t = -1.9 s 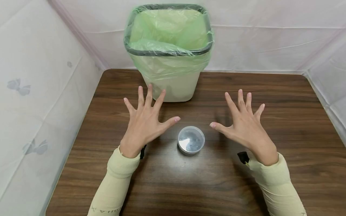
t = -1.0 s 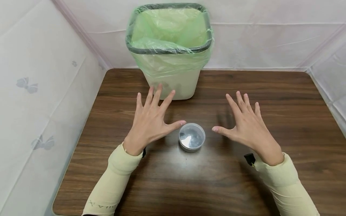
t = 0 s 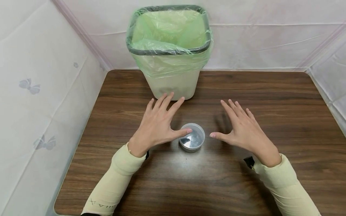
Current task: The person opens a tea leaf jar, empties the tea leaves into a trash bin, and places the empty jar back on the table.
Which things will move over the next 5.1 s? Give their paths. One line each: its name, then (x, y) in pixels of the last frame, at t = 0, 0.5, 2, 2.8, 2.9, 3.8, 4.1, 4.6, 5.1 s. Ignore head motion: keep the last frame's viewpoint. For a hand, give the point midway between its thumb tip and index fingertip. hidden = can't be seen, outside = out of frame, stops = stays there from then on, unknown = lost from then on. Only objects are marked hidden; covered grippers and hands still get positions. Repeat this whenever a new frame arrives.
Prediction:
clear plastic jar of tea leaves: (191, 140) (191, 140) (191, 140) (191, 140) (191, 140) (191, 140) (191, 140) (196, 140) (199, 141)
left hand: (183, 114) (186, 117) (196, 132) (198, 138) stops
right hand: (213, 117) (212, 118) (208, 126) (207, 130) (206, 131) (203, 135) (203, 136) (202, 138) (200, 139)

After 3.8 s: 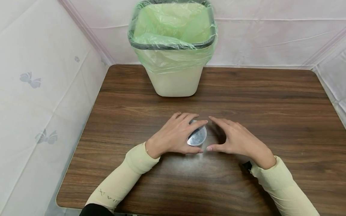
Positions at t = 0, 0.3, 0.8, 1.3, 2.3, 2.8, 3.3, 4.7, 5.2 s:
clear plastic jar of tea leaves: (197, 137) (197, 137) (198, 137) (201, 138) (208, 135) (208, 135) (208, 134) (210, 142) (208, 141)
left hand: (200, 137) (201, 137) (201, 137) (201, 137) (201, 131) (200, 128) (201, 127) (208, 137) (205, 134)
right hand: (205, 132) (205, 133) (203, 135) (202, 136) (199, 136) (197, 137) (197, 138) (203, 149) (199, 147)

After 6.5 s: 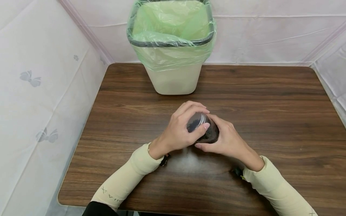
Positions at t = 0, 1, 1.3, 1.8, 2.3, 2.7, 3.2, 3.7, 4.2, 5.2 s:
clear plastic jar of tea leaves: (207, 129) (208, 131) (209, 133) (209, 137) (208, 131) (209, 132) (210, 132) (211, 135) (212, 141) (210, 133)
clear round jar lid: (197, 123) (197, 126) (197, 130) (197, 130) (196, 125) (196, 125) (198, 126) (199, 130) (199, 135) (198, 127)
left hand: (204, 119) (208, 125) (207, 130) (206, 131) (205, 122) (205, 123) (208, 124) (207, 129) (209, 137) (207, 125)
right hand: (195, 131) (197, 135) (199, 140) (200, 142) (197, 136) unknown

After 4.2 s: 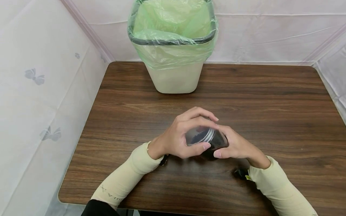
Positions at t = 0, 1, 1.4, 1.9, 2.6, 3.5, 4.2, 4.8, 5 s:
clear plastic jar of tea leaves: (213, 140) (211, 132) (211, 133) (212, 133) (215, 138) (213, 132) (212, 132) (214, 136) (215, 141)
clear round jar lid: (200, 134) (199, 127) (199, 126) (199, 127) (202, 132) (200, 124) (200, 124) (201, 131) (201, 135)
left hand: (210, 136) (208, 124) (208, 125) (209, 127) (211, 135) (209, 121) (210, 122) (210, 131) (213, 139)
right hand: (203, 143) (201, 137) (201, 136) (201, 137) (206, 142) (202, 136) (201, 136) (203, 140) (206, 144)

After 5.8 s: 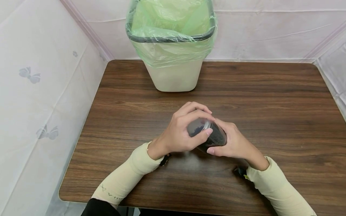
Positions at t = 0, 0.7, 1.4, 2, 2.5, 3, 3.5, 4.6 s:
clear plastic jar of tea leaves: (212, 134) (213, 135) (213, 135) (216, 143) (215, 142) (213, 137) (213, 136) (214, 132)
clear round jar lid: (198, 127) (199, 128) (198, 129) (201, 135) (200, 131) (197, 127) (195, 125) (190, 122)
left hand: (208, 125) (209, 126) (209, 128) (213, 141) (211, 133) (208, 125) (205, 123) (199, 119)
right hand: (202, 136) (202, 136) (202, 138) (207, 146) (206, 143) (205, 141) (205, 140) (206, 134)

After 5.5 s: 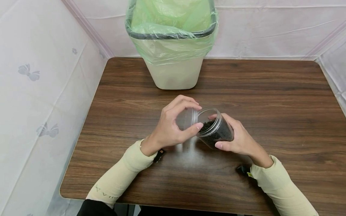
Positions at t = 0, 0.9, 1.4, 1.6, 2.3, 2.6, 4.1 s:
clear plastic jar of tea leaves: (215, 129) (216, 127) (217, 125) (217, 124) (218, 122) (219, 121) (221, 116)
left hand: (197, 116) (196, 117) (195, 116) (194, 116) (193, 117) (193, 117) (192, 123)
right hand: (209, 131) (211, 129) (213, 127) (214, 127) (215, 124) (216, 124) (220, 118)

